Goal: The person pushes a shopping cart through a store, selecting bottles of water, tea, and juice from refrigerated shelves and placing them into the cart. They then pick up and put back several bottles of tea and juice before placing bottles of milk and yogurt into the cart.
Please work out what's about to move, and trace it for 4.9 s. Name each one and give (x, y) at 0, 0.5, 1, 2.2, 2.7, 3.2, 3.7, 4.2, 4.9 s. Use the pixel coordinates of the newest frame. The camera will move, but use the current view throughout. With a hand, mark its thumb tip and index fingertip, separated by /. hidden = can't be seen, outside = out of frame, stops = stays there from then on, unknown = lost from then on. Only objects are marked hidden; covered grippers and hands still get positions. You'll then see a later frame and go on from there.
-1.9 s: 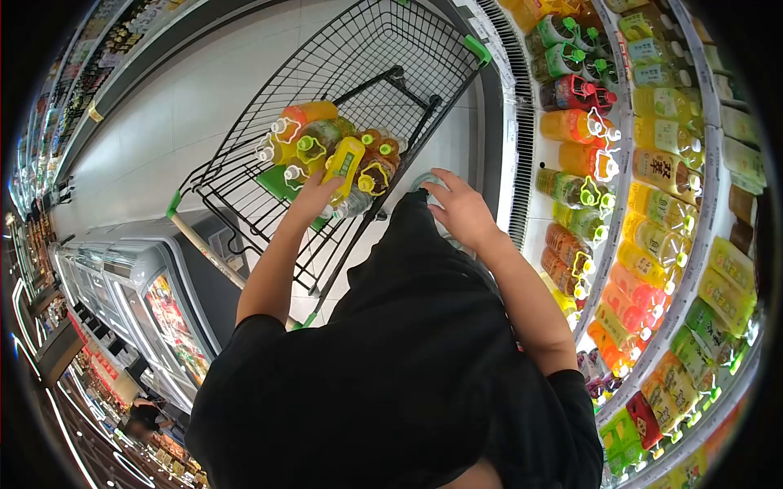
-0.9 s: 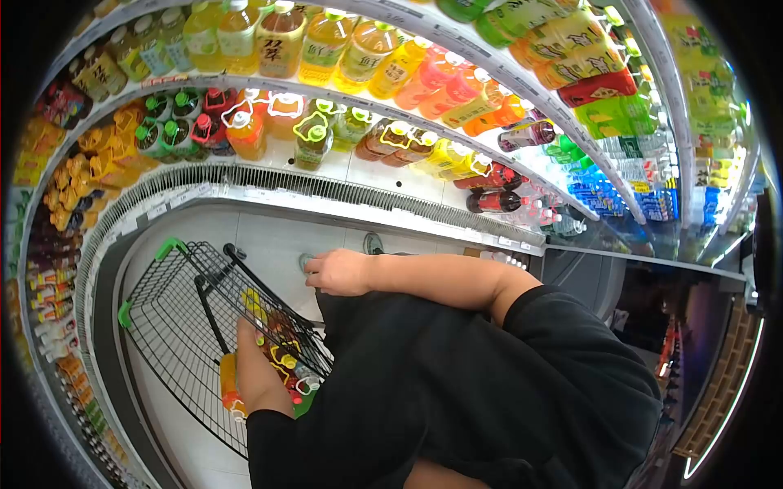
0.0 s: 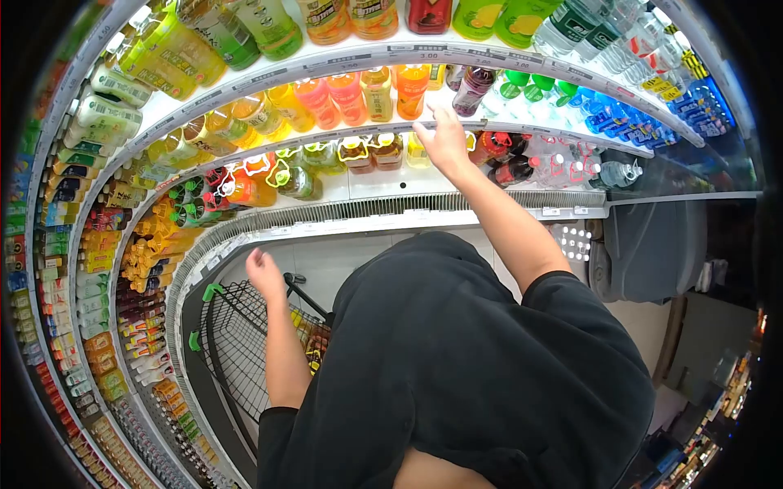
small orange drink bottle: (412, 88) (411, 89) (425, 160) (256, 350) (289, 335) (285, 341) stops
left hand: (264, 255)/(256, 249) (401, 149)/(396, 143) (410, 138)/(428, 137) (258, 352)/(263, 352) (285, 335)/(288, 337) (269, 352)/(268, 353) (259, 297)/(260, 293) (271, 282)/(271, 277) (280, 294)/(281, 290)
right hand: (417, 125)/(428, 106) (403, 89)/(416, 69) (428, 175)/(424, 146) (267, 366)/(257, 368) (265, 339)/(258, 337) (267, 310)/(258, 308) (271, 276)/(274, 269) (278, 259)/(294, 251) (289, 266)/(290, 263)

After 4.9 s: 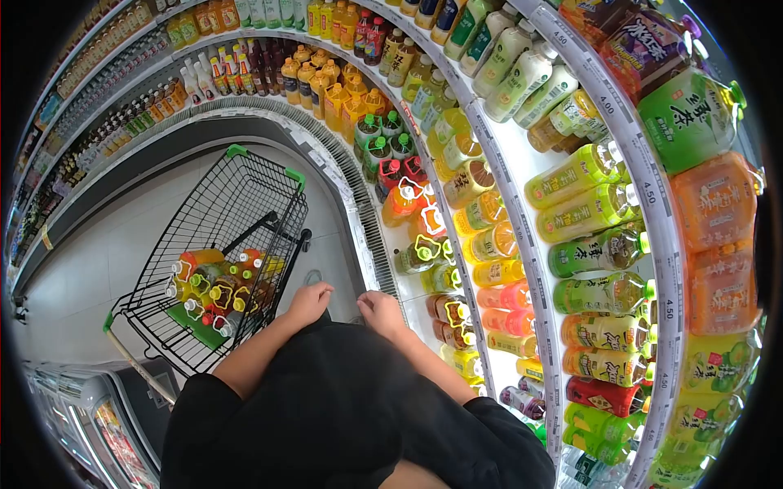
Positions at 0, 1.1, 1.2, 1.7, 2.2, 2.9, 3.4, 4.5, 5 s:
pale tea bottle with white cap: (460, 152) (455, 148) (456, 147) (426, 161) (311, 214) (222, 227) (232, 261) stops
yellow-green drink bottle with lime cap: (445, 131) (445, 131) (445, 131) (445, 131) (445, 131) (445, 131) (445, 131) (447, 128) (418, 143)
left hand: (328, 294)/(330, 291) (435, 159)/(440, 158) (437, 154)/(441, 160) (424, 145)/(431, 158) (303, 216)/(316, 222) (216, 218)/(221, 226) (229, 266)/(228, 268) (345, 149)/(346, 143) (416, 120)/(426, 132)
right hand: (360, 304)/(361, 302) (456, 142)/(480, 138) (460, 143)/(480, 139) (396, 168)/(405, 159) (304, 250)/(300, 238) (227, 246)/(217, 235) (241, 246)/(235, 237) (444, 116)/(469, 115) (400, 143)/(407, 131)

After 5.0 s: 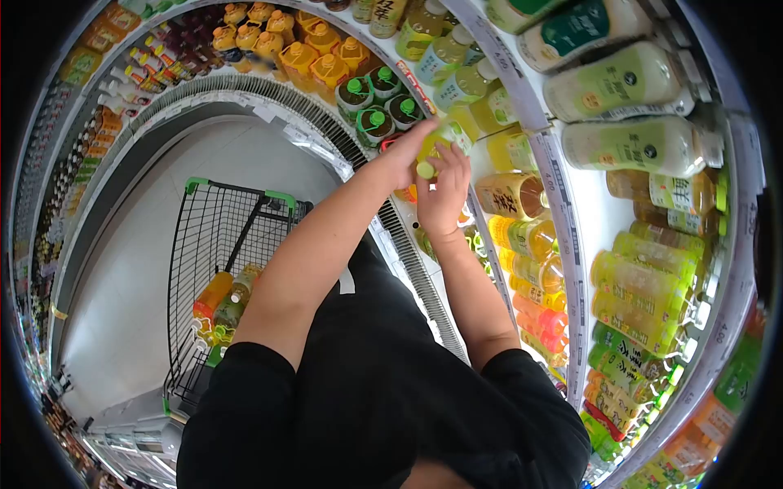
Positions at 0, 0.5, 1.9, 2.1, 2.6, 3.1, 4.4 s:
wire shopping cart with green corners: (232, 281) (232, 281) (222, 317) (221, 317) (235, 312) (232, 307) (201, 278)
yellow-green drink bottle with lime cap: (442, 147) (315, 225) (212, 252) stops
left hand: (441, 125)/(455, 136) (302, 234)/(314, 222) (236, 313)/(237, 313) (251, 341)/(247, 335) (280, 356)/(276, 351) (287, 323)/(283, 323) (233, 284)/(236, 291)
right hand: (422, 171)/(433, 159) (313, 282)/(298, 274) (256, 294)/(258, 290) (272, 309)/(280, 304) (311, 313)/(330, 309) (276, 298)/(285, 273) (283, 119)/(284, 107)

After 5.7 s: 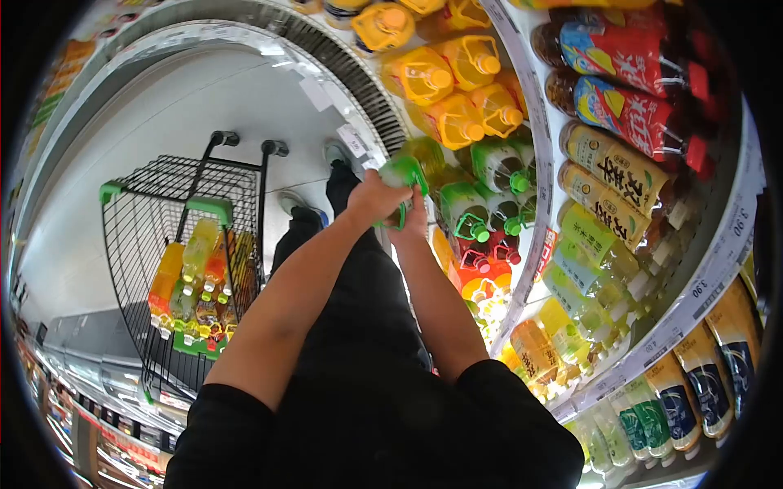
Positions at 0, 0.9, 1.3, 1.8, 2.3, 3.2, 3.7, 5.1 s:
large green tea bottle: (405, 178) (152, 294) (160, 283) (166, 270) (167, 277) stops
large green tea bottle: (464, 210) (464, 210) (464, 210) (464, 210) (464, 210) (431, 206) (370, 238) (158, 248)
left hand: (411, 190)/(371, 181) (153, 334)/(157, 317) (149, 289)/(153, 285) (153, 276)/(153, 277) (201, 305)/(183, 296) (443, 221)/(417, 196) (359, 286)/(329, 245) (145, 265)/(138, 259)
right hand: (419, 186)/(402, 183) (155, 315)/(157, 293) (154, 298)/(162, 270) (169, 323)/(163, 296) (386, 264)/(409, 249) (446, 223)/(425, 214) (376, 276)/(386, 248) (166, 303)/(158, 279)

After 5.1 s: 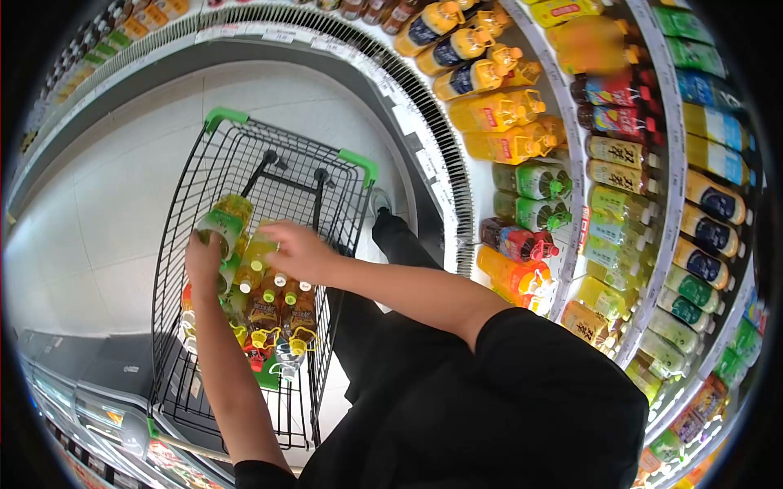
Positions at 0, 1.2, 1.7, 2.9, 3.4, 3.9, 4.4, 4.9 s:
large orange juice bottle: (503, 144) (481, 157) (465, 180) (295, 246) (309, 249) (309, 257) stops
large orange juice bottle: (491, 114) (491, 114) (491, 114) (491, 114) (491, 114) (491, 114) (470, 123) (467, 135)
left hand: (213, 234)/(196, 231) (493, 172)/(467, 157) (481, 208)/(435, 189) (291, 245)/(283, 255) (308, 263)/(297, 257) (347, 171)/(330, 154) (487, 126)/(457, 127) (483, 136)/(450, 134)
right hand: (269, 258)/(263, 228) (487, 176)/(471, 170) (476, 206)/(475, 192) (284, 275)/(292, 250) (309, 280)/(318, 267) (503, 121)/(522, 104) (489, 140)/(492, 140) (481, 141)/(472, 136)

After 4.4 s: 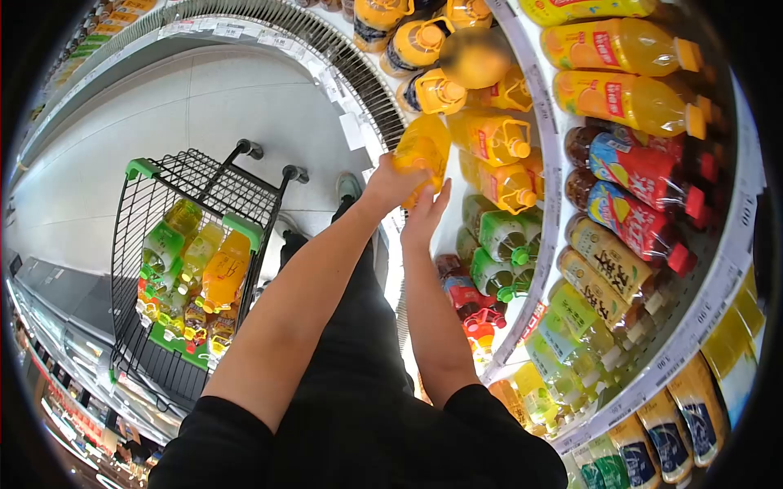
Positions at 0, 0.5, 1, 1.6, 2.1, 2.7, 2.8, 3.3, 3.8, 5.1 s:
wire shopping cart with green corners: (193, 269) (193, 269) (193, 269) (193, 269) (193, 269) (182, 302) (178, 308) (172, 333) (170, 347) (194, 374)
large orange juice bottle: (421, 153) (399, 175) (190, 286) (163, 263) (185, 254) (174, 284) stops
left hand: (428, 168)/(400, 157) (400, 191)/(371, 175) (196, 365)/(176, 314) (155, 280)/(156, 270) (172, 254)/(179, 257) (193, 364)/(194, 357) (197, 375)/(198, 368) (237, 410)/(236, 403) (214, 444)/(209, 442) (228, 447)/(218, 441)
right hand: (428, 187)/(446, 180) (409, 190)/(407, 177) (213, 348)/(216, 297) (165, 269)/(172, 252) (184, 274)/(191, 245) (217, 332)/(227, 331) (212, 349)/(222, 347) (208, 378)/(230, 372) (218, 415)/(224, 411) (285, 453)/(288, 448)

